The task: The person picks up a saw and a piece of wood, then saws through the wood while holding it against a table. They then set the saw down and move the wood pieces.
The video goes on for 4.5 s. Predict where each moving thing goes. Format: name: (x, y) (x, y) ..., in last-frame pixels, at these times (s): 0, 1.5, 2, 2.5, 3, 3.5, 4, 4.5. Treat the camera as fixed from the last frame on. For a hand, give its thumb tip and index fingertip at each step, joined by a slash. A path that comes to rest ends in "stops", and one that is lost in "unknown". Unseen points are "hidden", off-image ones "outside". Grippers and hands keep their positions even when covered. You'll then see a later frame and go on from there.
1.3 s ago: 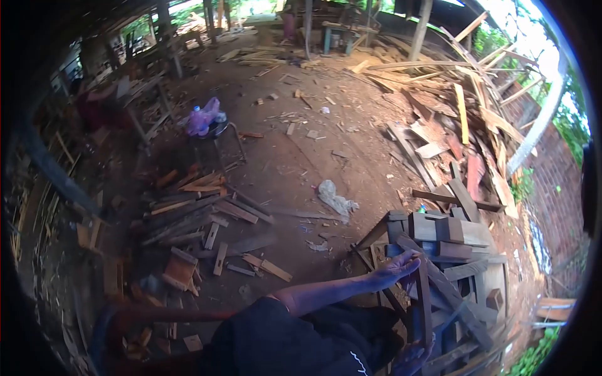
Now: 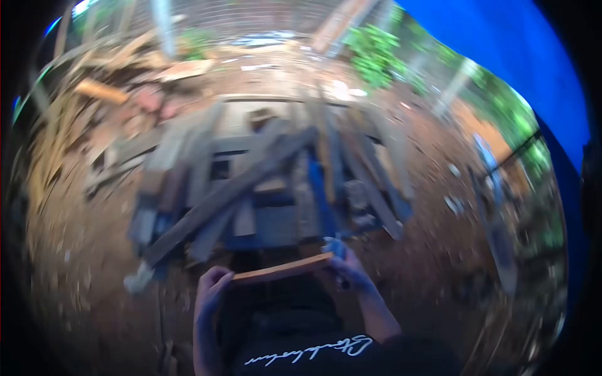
small hand saw: (331, 243) (437, 236) (338, 228) (247, 206) (245, 208) (245, 208) (227, 187) (232, 191)
short orange-brown wood strip: (282, 269) (398, 191) stops
left hand: (234, 277)/(235, 277) (283, 274)/(282, 269) (228, 185)/(224, 186) (217, 183)/(216, 193) (215, 184)/(215, 194) (216, 184)/(216, 194) (215, 183)/(216, 194) (216, 178)/(216, 190)
right hand: (331, 256)/(329, 245) (425, 240)/(421, 243) (338, 236)/(337, 233) (253, 219)/(259, 217) (253, 223)/(259, 221) (254, 223)/(257, 221) (242, 210)/(245, 207) (243, 209)/(247, 208)

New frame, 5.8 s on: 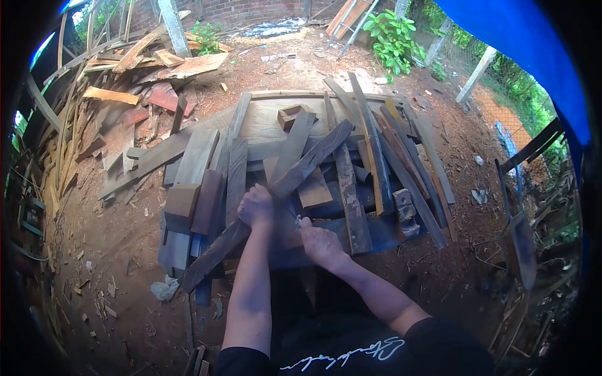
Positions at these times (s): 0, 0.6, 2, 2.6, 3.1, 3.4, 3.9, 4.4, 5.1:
small hand saw: (292, 213) (385, 238) (380, 250) (366, 242) (285, 213) (284, 214) (276, 206) (262, 187) (271, 199)
long dark brown plank: (268, 199) (276, 199) (270, 207) (268, 209) (267, 205) (267, 206) (266, 207) (262, 210) (267, 206)
flat tan wood block: (313, 190) (320, 187) (206, 161) stops
left hand: (257, 185)/(257, 195) (321, 208)/(320, 196) (280, 216)/(265, 198) (274, 217)/(261, 200) (256, 187)/(255, 199) stops
right hand: (303, 231)/(309, 228) (383, 244)/(387, 246) (378, 257)/(379, 259) (366, 253)/(367, 255) (295, 231)/(300, 229) (294, 234)/(299, 233) (287, 223)/(290, 219) (278, 213)/(283, 211) (285, 221)/(287, 214)

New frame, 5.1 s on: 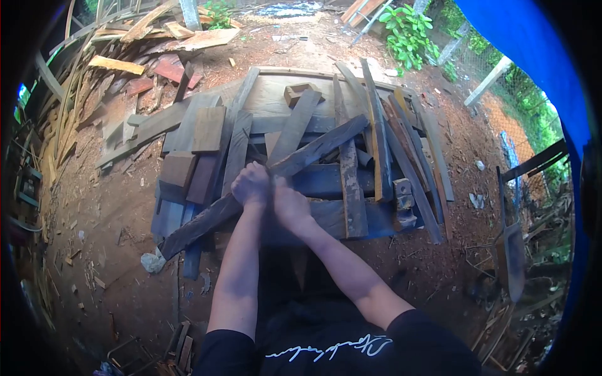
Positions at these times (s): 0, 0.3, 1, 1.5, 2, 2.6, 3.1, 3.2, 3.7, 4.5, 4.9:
small hand saw: (270, 172) (278, 186) (279, 190) (273, 175) (265, 162) (278, 184) (275, 177) (268, 167) (277, 184) (282, 190) (281, 191)
right hand: (282, 196)/(285, 190) (288, 203)/(289, 200) (289, 206)/(290, 202) (282, 198)/(288, 195) (281, 188)/(282, 186) (284, 202)/(288, 198) (282, 198)/(286, 194) (280, 192)/(283, 187) (288, 205)/(290, 200) stops

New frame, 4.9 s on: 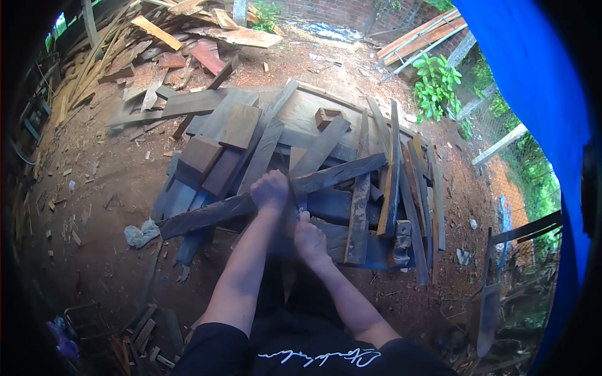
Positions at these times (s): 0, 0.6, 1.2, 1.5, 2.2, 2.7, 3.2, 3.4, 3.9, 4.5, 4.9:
small hand saw: (297, 204) (288, 176) (297, 201) (296, 196) (313, 253) (336, 266) (334, 249) (325, 230) (304, 208) stops
long dark brown plank: (277, 192) (279, 193) (279, 192) (280, 191) (281, 191) (286, 191) (293, 198) (291, 196) (290, 193) stops
left hand: (278, 171)/(274, 181) (280, 172)/(275, 181) (278, 172)/(274, 181) (279, 171)/(274, 180) (280, 172)/(275, 180) (294, 191)/(287, 182) (297, 210)/(292, 189) (294, 211)/(288, 186) (282, 178)/(273, 184) stops
right hand: (299, 220)/(303, 216) (294, 203)/(298, 200) (298, 219)/(302, 215) (298, 216)/(302, 213) (321, 280)/(327, 279) (338, 293)/(343, 293) (336, 274)/(340, 275) (329, 256)/(332, 257) (309, 227)/(314, 229) (309, 231)/(313, 233) (307, 225)/(311, 226)

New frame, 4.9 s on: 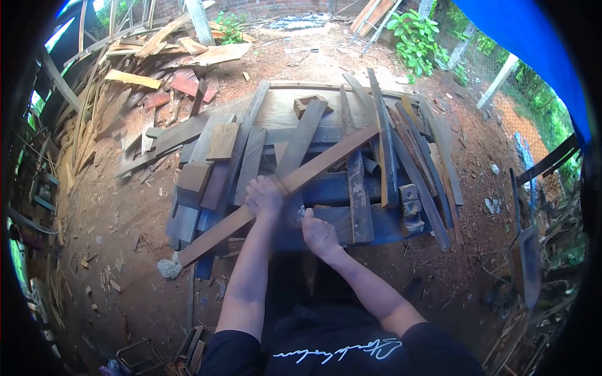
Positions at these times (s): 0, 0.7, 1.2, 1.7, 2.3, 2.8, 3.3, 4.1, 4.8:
small hand saw: (294, 203) (292, 198) (294, 198) (286, 188) (274, 183) (282, 195) (287, 200) (284, 197) (280, 191)
long dark brown plank: (278, 190) (278, 190) (277, 189) (274, 192) (261, 190) stops
left hand: (268, 179)/(263, 184) (267, 179)/(263, 183) (267, 179)/(263, 183) (267, 178)/(263, 182) (257, 171)/(259, 181) stops
right hand: (302, 216)/(307, 215) (303, 214)/(307, 213) (304, 217)/(310, 216) (295, 206)/(302, 205) (288, 211)/(295, 209) (292, 215)/(299, 214) (296, 220)/(302, 219) (291, 216)/(299, 214) (290, 213)/(297, 210)

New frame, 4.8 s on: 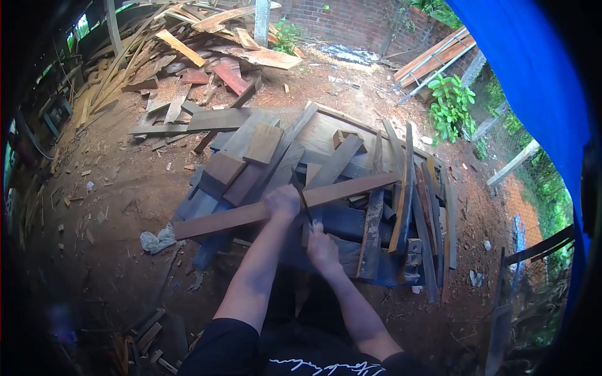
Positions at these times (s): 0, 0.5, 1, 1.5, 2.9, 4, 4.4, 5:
small hand saw: (308, 211) (311, 219) (302, 195) (301, 194) (308, 216) (301, 197) (302, 196) (307, 210)
right hand: (311, 234)/(317, 233) (312, 237)/(319, 236) (309, 223)/(314, 222) (307, 221)/(314, 221) (311, 238)/(317, 237) (308, 224)/(313, 225) (307, 221)/(314, 221) (311, 230)/(317, 230)

